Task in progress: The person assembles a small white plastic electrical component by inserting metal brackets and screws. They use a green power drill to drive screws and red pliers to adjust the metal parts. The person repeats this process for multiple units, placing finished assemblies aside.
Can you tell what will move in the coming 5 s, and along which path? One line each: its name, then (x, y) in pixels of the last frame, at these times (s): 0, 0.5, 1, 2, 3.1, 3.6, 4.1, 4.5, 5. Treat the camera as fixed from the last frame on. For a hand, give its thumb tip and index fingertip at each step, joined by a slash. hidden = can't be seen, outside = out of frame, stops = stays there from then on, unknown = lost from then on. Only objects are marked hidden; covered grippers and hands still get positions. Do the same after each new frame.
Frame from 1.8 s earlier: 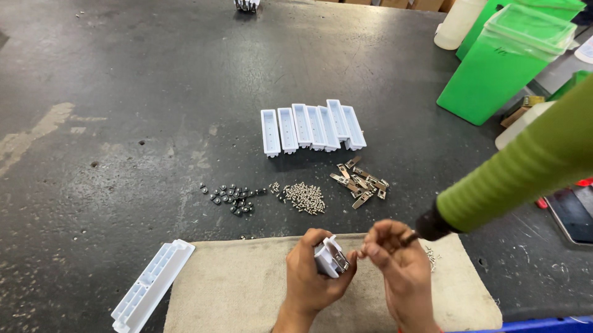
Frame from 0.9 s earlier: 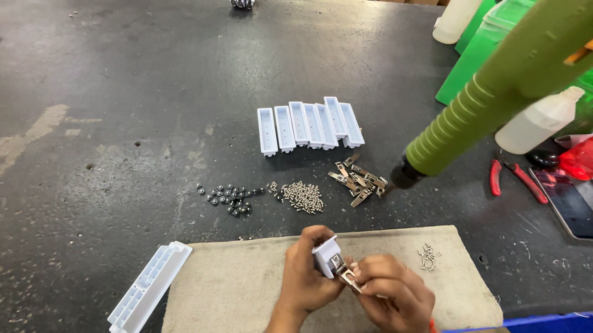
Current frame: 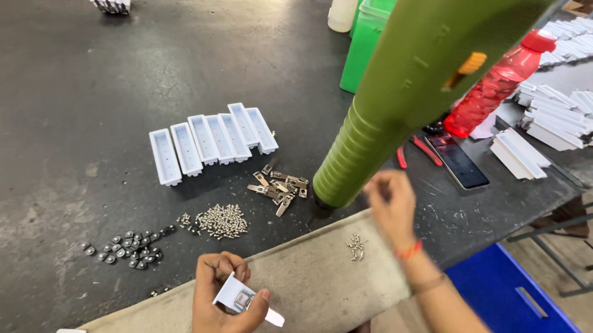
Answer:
white plastic housing with metal clip: (237, 296) (240, 293) (246, 291) (251, 287) (257, 283) (250, 284) (252, 285) (256, 286) (251, 295)
red-handled pliers: (415, 150) (418, 173) (421, 196) (316, 296) (297, 285) (298, 271) (289, 279) (292, 282) (279, 288)
left hand: (264, 290)/(229, 273) (271, 290)/(232, 274) (275, 288)/(235, 269) (278, 285)/(256, 269) (284, 288)/(260, 265) (278, 280)/(252, 267) (282, 288)/(256, 266) (286, 286)/(258, 268) (279, 295)/(253, 279)
right hand: (370, 189)/(373, 181) (387, 157)/(394, 127) (443, 211)/(434, 211) (324, 312)/(303, 265) (318, 298)/(291, 265) (323, 287)/(293, 252) (328, 287)/(289, 259) (319, 293)/(284, 263) (309, 287)/(271, 267)

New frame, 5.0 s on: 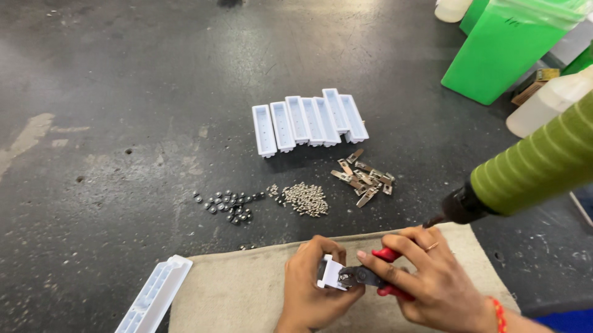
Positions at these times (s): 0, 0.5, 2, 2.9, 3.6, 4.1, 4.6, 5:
white plastic housing with metal clip: (333, 274) (339, 265) (321, 263) (302, 267) (346, 288) (360, 325) (360, 323) (361, 292)
red-handled pliers: (375, 276) (380, 263) (362, 275) (375, 243) (492, 222) (523, 247) stops
left hand: (360, 282)/(337, 260) (361, 278)/(343, 255) (337, 271)/(322, 253) (327, 271)/(307, 258) (393, 311)/(354, 278) outside/(373, 303) outside/(379, 305) (387, 313)/(368, 288)
right hand: (391, 283)/(361, 253) (389, 271)/(368, 246) (368, 276)/(352, 247) (374, 258)/(358, 220) (476, 223)/(487, 206) outside/(355, 305) outside/(358, 292) (385, 318)/(394, 295)

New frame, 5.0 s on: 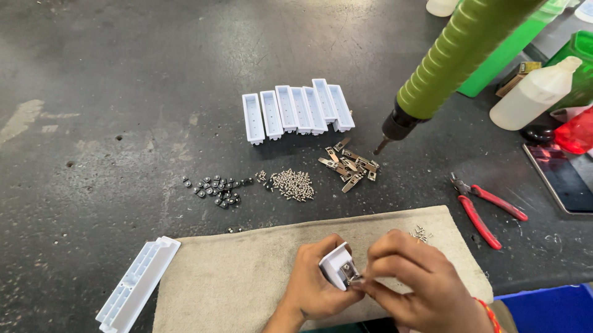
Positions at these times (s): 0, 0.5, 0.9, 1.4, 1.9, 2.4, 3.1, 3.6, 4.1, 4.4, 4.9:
white plastic housing with metal clip: (339, 267) (333, 250) (329, 234) (341, 241) (320, 224) (319, 229) (331, 247) (337, 247) (337, 249) (338, 248) (342, 259)
left hand: (364, 287)/(347, 264) (367, 270)/(344, 248) (359, 251)/(340, 232) (368, 256)/(345, 233) (353, 234)/(312, 198) (338, 236)/(291, 189) (361, 278)/(334, 206) (349, 267)/(337, 217) (350, 268)/(334, 224) (350, 266)/(336, 225) (353, 268)/(344, 225)
right hand: (360, 289)/(368, 267) (360, 274)/(354, 244) (365, 254)/(355, 246) (363, 253)/(359, 235) (342, 240)/(335, 218) (332, 224)/(321, 214) (333, 275)/(353, 250) (432, 234)/(435, 218) (352, 266)/(361, 249) (353, 264)/(361, 249) (409, 269)/(408, 259)

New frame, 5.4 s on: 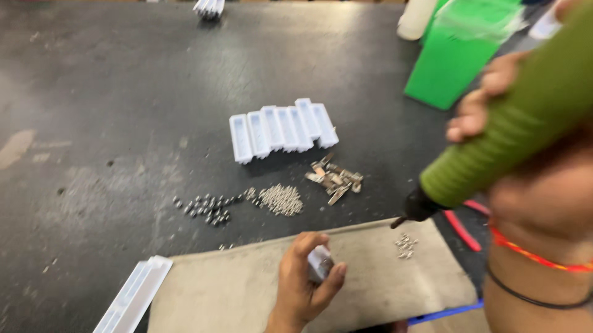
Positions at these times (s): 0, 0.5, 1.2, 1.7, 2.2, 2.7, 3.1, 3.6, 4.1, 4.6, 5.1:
white plastic housing with metal clip: (321, 263) (314, 270) (319, 265) (322, 263) (324, 262) (328, 258) (333, 253) (339, 251) (333, 243) stops
green power drill: (519, 120) (458, 229) (437, 225) (440, 227) (437, 227) (433, 211) (402, 160) (401, 197) (441, 151) (470, 167) (470, 167)
left hand: (343, 266)/(323, 237) (344, 275)/(314, 242) (346, 271)/(317, 236) (349, 271)/(316, 236) (351, 269)/(318, 234) (349, 259)/(316, 226) (351, 257)/(323, 224) (353, 258)/(330, 227) (349, 244)/(321, 226) (345, 249)/(321, 225) (342, 248)/(323, 225)
right hand: (586, 101)/(523, 65) (526, 197)/(496, 175) (449, 242)/(481, 200) (483, 207)/(474, 189) (455, 223)/(464, 189) (481, 184)/(453, 186) (435, 135)/(384, 126) (426, 145)/(435, 173) (440, 120)/(414, 113) (349, 255)/(350, 234) (350, 246)/(354, 234)

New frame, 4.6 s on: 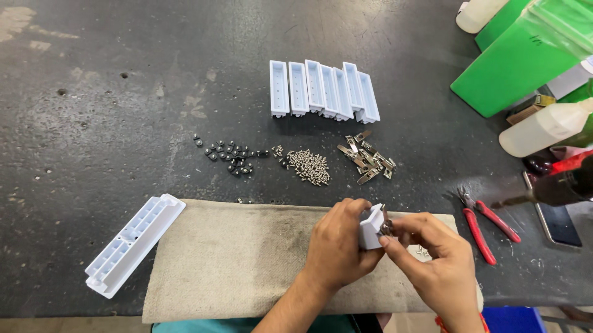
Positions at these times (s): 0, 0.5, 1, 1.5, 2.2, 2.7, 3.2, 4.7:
white plastic housing with metal clip: (373, 228) (373, 228) (369, 226) (351, 233) (348, 246) (350, 244) (354, 248) (374, 251)
red-handled pliers: (481, 220) (481, 220) (481, 220) (480, 218) (443, 270) (419, 253) (417, 247) (435, 241)
left hand: (382, 235)/(366, 205) (379, 233)/(367, 205) (381, 237)/(364, 206) (381, 243)/(358, 210) (366, 260)/(362, 229) (367, 260)/(361, 228) (376, 257)/(364, 229) (374, 282)/(379, 248)
right hand: (385, 242)/(390, 222) (386, 233)/(392, 222) (394, 242)/(405, 231) (468, 222)/(494, 201) (437, 292)/(436, 245) (424, 273)/(411, 230) (419, 267)/(407, 224) (467, 244)/(420, 221)

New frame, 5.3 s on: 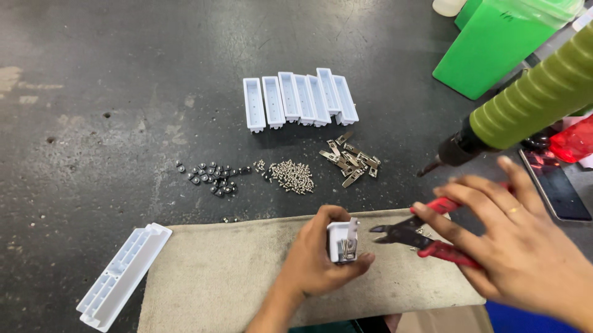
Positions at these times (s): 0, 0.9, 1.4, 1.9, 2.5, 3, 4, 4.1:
white plastic housing with metal clip: (343, 241) (353, 247) (355, 244) (346, 234) (345, 230) (349, 243) (335, 255) (332, 245)
red-handled pliers: (422, 236) (488, 225) stops
left hand: (371, 262)/(348, 223) (367, 263)/(343, 228) (366, 261)/(348, 230) (363, 251)/(347, 227) (363, 249)/(343, 219) (378, 249)/(351, 206) (348, 273)/(335, 225) (341, 270)/(330, 221)
right hand: (451, 256)/(419, 209) (383, 265)/(385, 240) (378, 249)/(381, 235) (372, 243)/(380, 225) (369, 228)/(371, 220) (388, 266)/(375, 251) (356, 285)/(365, 283) (353, 271)/(367, 274)

